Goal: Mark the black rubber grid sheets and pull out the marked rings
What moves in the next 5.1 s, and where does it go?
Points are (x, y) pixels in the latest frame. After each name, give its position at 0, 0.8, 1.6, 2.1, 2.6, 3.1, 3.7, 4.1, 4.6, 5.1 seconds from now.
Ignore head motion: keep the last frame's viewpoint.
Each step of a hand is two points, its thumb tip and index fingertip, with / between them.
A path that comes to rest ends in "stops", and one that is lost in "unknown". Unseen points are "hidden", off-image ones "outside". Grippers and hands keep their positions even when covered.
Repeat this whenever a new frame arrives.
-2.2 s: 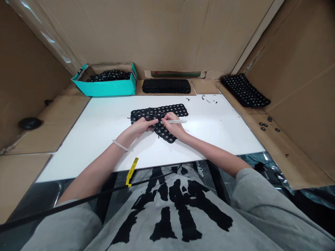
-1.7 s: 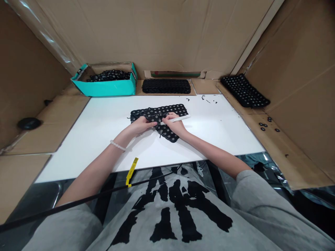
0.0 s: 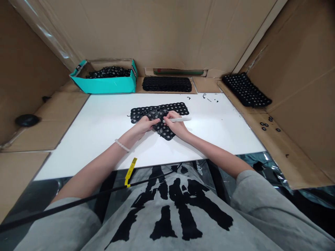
white marker pen: (177, 120) (178, 121) (177, 119) (176, 113) (181, 115) (180, 117) (179, 117) (179, 117) (178, 118) (182, 116)
black rubber grid sheet: (159, 122) (158, 121) (158, 119) (155, 109) (150, 115) stops
left hand: (162, 120)/(152, 124) (160, 121)/(152, 124) (160, 117)/(154, 122) (157, 118)/(153, 116) (160, 114)/(156, 120) (160, 115)/(158, 118) (158, 113)/(156, 119) (160, 119)/(153, 126) (160, 118)/(154, 126) (161, 116)/(157, 120)
right hand: (164, 117)/(169, 123) (165, 120)/(164, 121) (166, 117)/(166, 119) (171, 107)/(170, 110) (169, 111)/(168, 115) (167, 114)/(167, 117) (167, 115)/(166, 119) (167, 116)/(168, 120) (167, 117)/(168, 120) (169, 113)/(170, 117)

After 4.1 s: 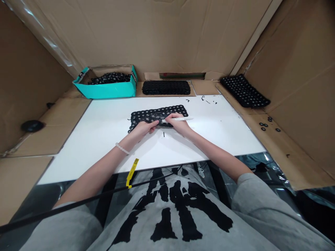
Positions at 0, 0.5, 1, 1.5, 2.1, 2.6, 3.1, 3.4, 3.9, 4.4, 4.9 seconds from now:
left hand: (159, 121)/(154, 129) (160, 121)/(154, 128) (160, 119)/(157, 123) (161, 120)/(156, 125) (160, 119)/(154, 128) (160, 122)/(152, 131) (160, 120)/(157, 125) (159, 120)/(156, 124) (160, 121)/(158, 125) (160, 121)/(154, 128) (161, 122)/(155, 129)

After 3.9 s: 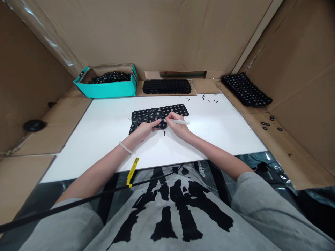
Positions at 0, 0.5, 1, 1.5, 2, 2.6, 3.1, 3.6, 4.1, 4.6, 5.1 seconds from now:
white marker pen: (177, 121) (180, 118) (177, 121) (182, 116) (181, 118) (181, 116) (190, 109) (202, 126) stops
black rubber grid sheet: (149, 119) (148, 119) (148, 119) (147, 119) (146, 119) (146, 118) (143, 119) (153, 122) (146, 135) (147, 131) (153, 129)
left hand: (161, 120)/(159, 124) (161, 120)/(155, 127) (161, 121)/(156, 128) (162, 119)/(159, 124) (161, 118)/(159, 124) (159, 115)/(154, 125) (161, 118)/(157, 126) (163, 140)/(158, 137) (104, 124)/(102, 116) (151, 123)/(154, 117) (150, 122)/(147, 117)
right hand: (167, 118)/(170, 122) (166, 117)/(169, 121) (166, 119)/(170, 123) (167, 113)/(172, 118) (167, 113)/(171, 118) (167, 113)/(171, 118) (177, 110)/(178, 109) (165, 114)/(164, 117) (168, 127)/(173, 130) (168, 119)/(173, 123) (174, 115)/(173, 119)

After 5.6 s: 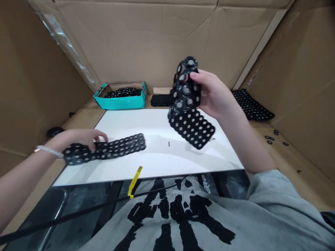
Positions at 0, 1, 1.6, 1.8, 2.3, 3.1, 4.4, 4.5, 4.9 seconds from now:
black rubber grid sheet: (186, 108) (155, 140) (156, 141) (155, 141) (156, 142) (158, 142) (158, 141) (160, 141) (162, 145)
black rubber grid sheet: (106, 150) (92, 155) stops
small black rubber ring: hidden (175, 128) (160, 121) stops
small black rubber ring: hidden hidden hidden (172, 128) (152, 117) (149, 119) stops
small black rubber ring: hidden hidden hidden hidden hidden hidden (163, 130) (156, 121) (156, 122)
left hand: (94, 149)/(106, 143) (177, 130)/(175, 129) (171, 130)/(169, 128) (172, 129)/(172, 130) (172, 133)/(170, 131) (171, 137)/(169, 134) (161, 128)/(163, 129) (156, 123)/(158, 123) (165, 134)/(163, 133)
right hand: (187, 72)/(180, 83) (174, 132)/(179, 135) (173, 130)/(175, 132) (173, 131)/(175, 133) (171, 131)/(177, 134) (170, 133)/(171, 135) (171, 134)/(174, 136) (173, 135)/(175, 137) (165, 138)/(166, 137)

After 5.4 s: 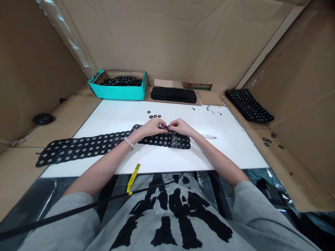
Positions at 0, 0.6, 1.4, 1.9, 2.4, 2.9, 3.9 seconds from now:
black rubber grid sheet: (161, 139) (163, 139) (166, 138) (166, 138) (168, 138) stops
left hand: (167, 132)/(166, 130) (164, 129)/(163, 126) (169, 132)/(167, 129) (168, 130)/(169, 129) (159, 116)/(161, 115) (161, 126)/(164, 127) (163, 122)/(162, 123)

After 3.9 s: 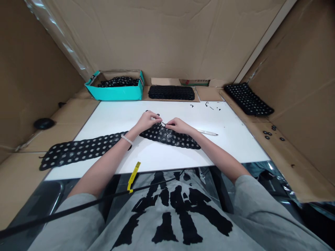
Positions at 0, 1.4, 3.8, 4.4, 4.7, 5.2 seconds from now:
right hand: (166, 127)/(170, 131) (163, 125)/(165, 129) (179, 127)/(177, 129) (161, 127)/(158, 129) (159, 126)/(163, 130) (160, 125)/(161, 128)

